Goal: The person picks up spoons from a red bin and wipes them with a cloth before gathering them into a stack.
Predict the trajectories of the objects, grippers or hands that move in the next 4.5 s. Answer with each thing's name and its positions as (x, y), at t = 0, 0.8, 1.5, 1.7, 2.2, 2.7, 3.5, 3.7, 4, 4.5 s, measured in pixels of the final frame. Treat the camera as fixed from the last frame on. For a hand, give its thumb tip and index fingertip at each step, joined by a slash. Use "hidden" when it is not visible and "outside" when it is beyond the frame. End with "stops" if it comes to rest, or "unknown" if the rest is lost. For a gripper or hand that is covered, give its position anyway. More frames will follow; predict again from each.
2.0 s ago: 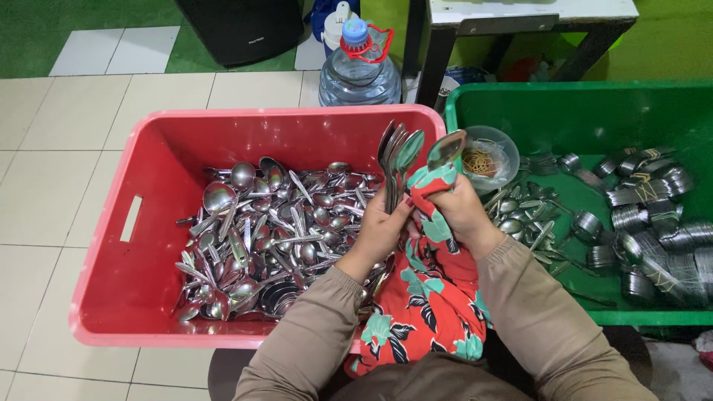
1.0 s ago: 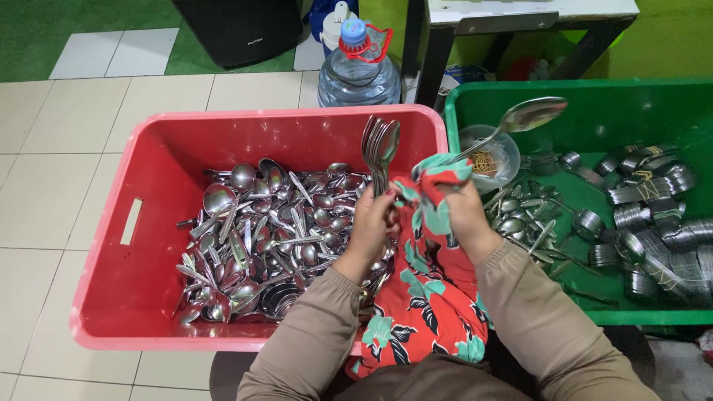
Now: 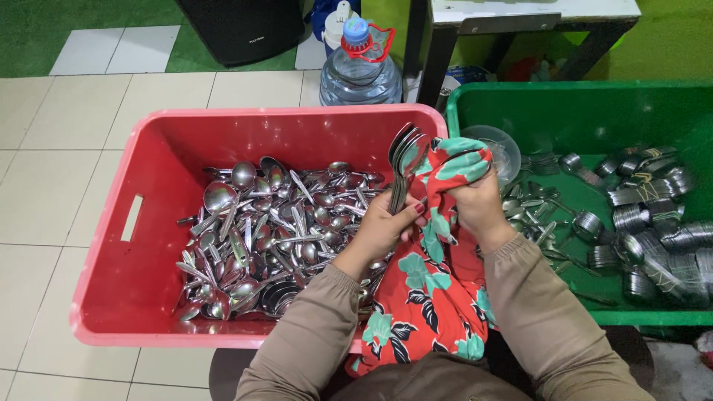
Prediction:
bunch of metal spoons: (403, 166) (401, 164) (393, 166) (387, 166) (385, 164) (381, 163) (408, 169) (429, 184) (433, 182) (409, 163)
metal spoon: hidden (438, 181) (432, 175) (434, 164) (441, 171) (470, 154) hidden hidden hidden hidden
left hand: (418, 206)/(416, 208) (416, 203)/(416, 204) (413, 202)/(411, 204) (412, 202)/(409, 205) (406, 197)/(403, 201) (409, 199)/(398, 205) (402, 200)/(412, 204) (421, 213)/(428, 221) (420, 210)/(435, 215) (415, 202)/(412, 202)
right hand: (436, 182)/(443, 156) (461, 161)/(458, 162) (456, 165)/(454, 158) (437, 176)/(434, 168) (437, 187)/(429, 179) (459, 169)/(446, 163) (478, 165)/(460, 154) (443, 181)/(434, 172) (444, 176)/(440, 164) (449, 172)/(458, 145)

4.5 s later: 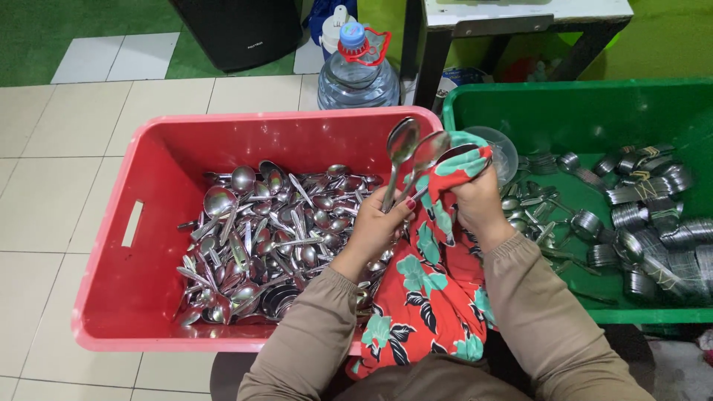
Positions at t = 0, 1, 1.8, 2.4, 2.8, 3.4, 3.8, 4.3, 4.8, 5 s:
bunch of metal spoons: (404, 165) (405, 165) (392, 163) (393, 163) (391, 162) (380, 159) (398, 161) (404, 168) (404, 165) (398, 166)
metal spoon: (437, 174) (437, 185) (434, 164) (436, 166) (467, 158) (469, 138) hidden hidden hidden hidden
left hand: (411, 203)/(408, 203) (414, 203)/(409, 206) (405, 198)/(401, 200) (400, 198)/(400, 197) (408, 200)/(401, 205) (398, 195)/(393, 198) (392, 194)/(402, 199) (414, 208)/(411, 212) stops
right hand: (444, 173)/(452, 146) (463, 159)/(470, 147) (443, 169)/(441, 162) (432, 183)/(426, 174) (466, 164)/(460, 166) (423, 189)/(416, 176) (475, 161)/(473, 145) (437, 174)/(444, 153) (469, 160)/(470, 154) (484, 157)/(484, 151)

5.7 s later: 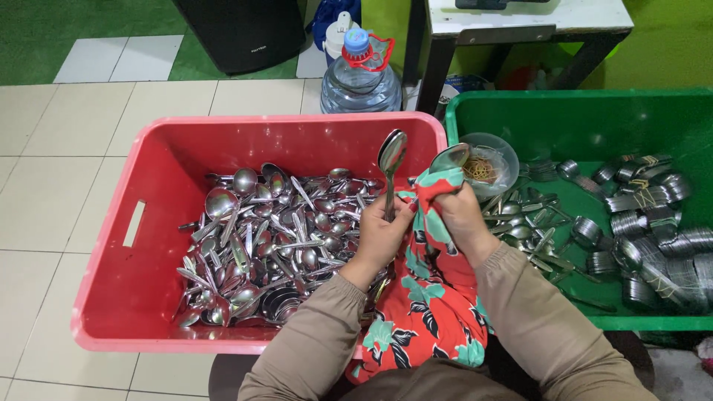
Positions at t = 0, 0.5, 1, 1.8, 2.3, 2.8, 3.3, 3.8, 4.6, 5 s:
bunch of metal spoons: (391, 173) (392, 167) (383, 169) (407, 169) (410, 172) (414, 174) (406, 172) (395, 171) stops
metal spoon: (438, 173) (464, 167) (469, 161) hidden hidden hidden hidden hidden hidden hidden
metal spoon: hidden hidden hidden hidden (441, 172) (439, 178) (438, 183) (434, 172) (472, 165) (472, 161)
left hand: (411, 208)/(407, 215) (401, 204)/(406, 209) (408, 204)/(399, 212) (398, 199)/(413, 203) (415, 209)/(416, 211) (418, 211)/(418, 213) (417, 210)/(417, 213) (412, 206)/(411, 212) (404, 202)/(407, 206) (413, 209)/(407, 212)
right hand: (434, 186)/(429, 178) (455, 175)/(448, 181) (435, 186)/(429, 177) (476, 172)/(470, 160) (435, 187)/(442, 168) (451, 174)/(458, 160) (474, 166)/(468, 166) (434, 184)/(430, 177) (481, 163)/(459, 159) (446, 184)/(436, 176)

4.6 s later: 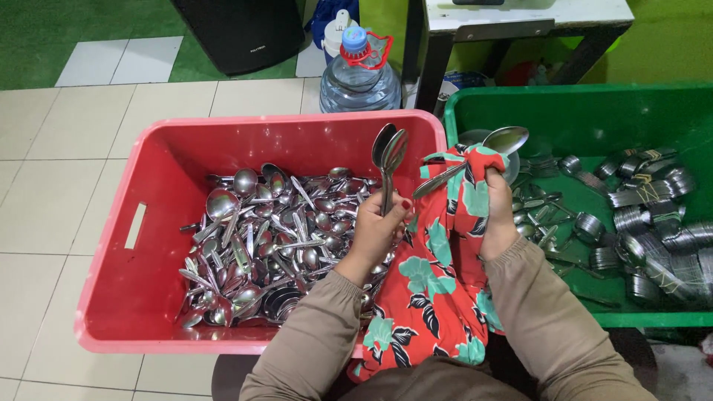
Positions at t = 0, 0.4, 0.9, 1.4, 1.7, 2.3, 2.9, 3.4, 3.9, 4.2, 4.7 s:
bunch of metal spoons: (388, 168) (387, 169) (374, 165) (418, 177) hidden hidden hidden hidden hidden hidden hidden
metal spoon: (470, 163) (470, 158) (524, 145) hidden hidden hidden hidden hidden hidden hidden hidden
metal spoon: hidden hidden hidden (443, 170) (438, 183) (442, 184) (435, 172) (462, 164) (476, 155) (493, 142) hidden
metal spoon: hidden hidden hidden hidden (416, 175) (415, 178) (381, 168) (381, 163) (376, 166) (371, 164) (412, 174)
left hand: (402, 201)/(405, 204) (411, 208)/(405, 211) (377, 193)/(396, 196) (414, 206)/(425, 213) (417, 209)/(424, 216) (419, 210)/(421, 218) (409, 206)/(401, 210) (393, 204)/(397, 204) (404, 205)/(394, 206) (398, 198)/(390, 203) (398, 201)/(418, 210)
right hand: (479, 160)/(456, 157) (443, 182)/(433, 174) (452, 174)/(445, 168) (452, 176)/(450, 160) (452, 174)/(450, 170) (491, 169)/(475, 168) (433, 182)/(427, 181) (453, 173)/(444, 178) (429, 191)/(420, 178) (425, 190)/(420, 180) (469, 177)/(470, 158)

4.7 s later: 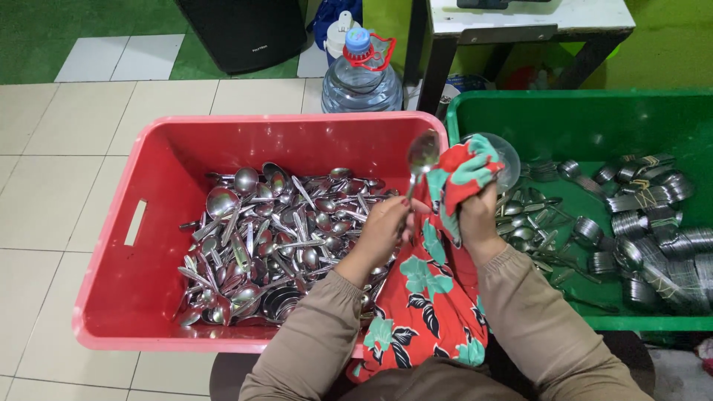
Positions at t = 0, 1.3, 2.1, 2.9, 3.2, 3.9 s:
metal spoon: (416, 175) (434, 177) (461, 170) (499, 136) hidden hidden
left hand: (401, 201)/(421, 211) (415, 207)/(410, 217) (400, 208)/(409, 205) (402, 200)/(397, 209) (394, 195)/(390, 204) (367, 189)/(352, 173)
right hand: (471, 179)/(473, 159) (456, 176)/(450, 172) (462, 172)/(449, 173) (438, 185)/(431, 176) (505, 172)/(488, 159) (471, 168)/(456, 167)

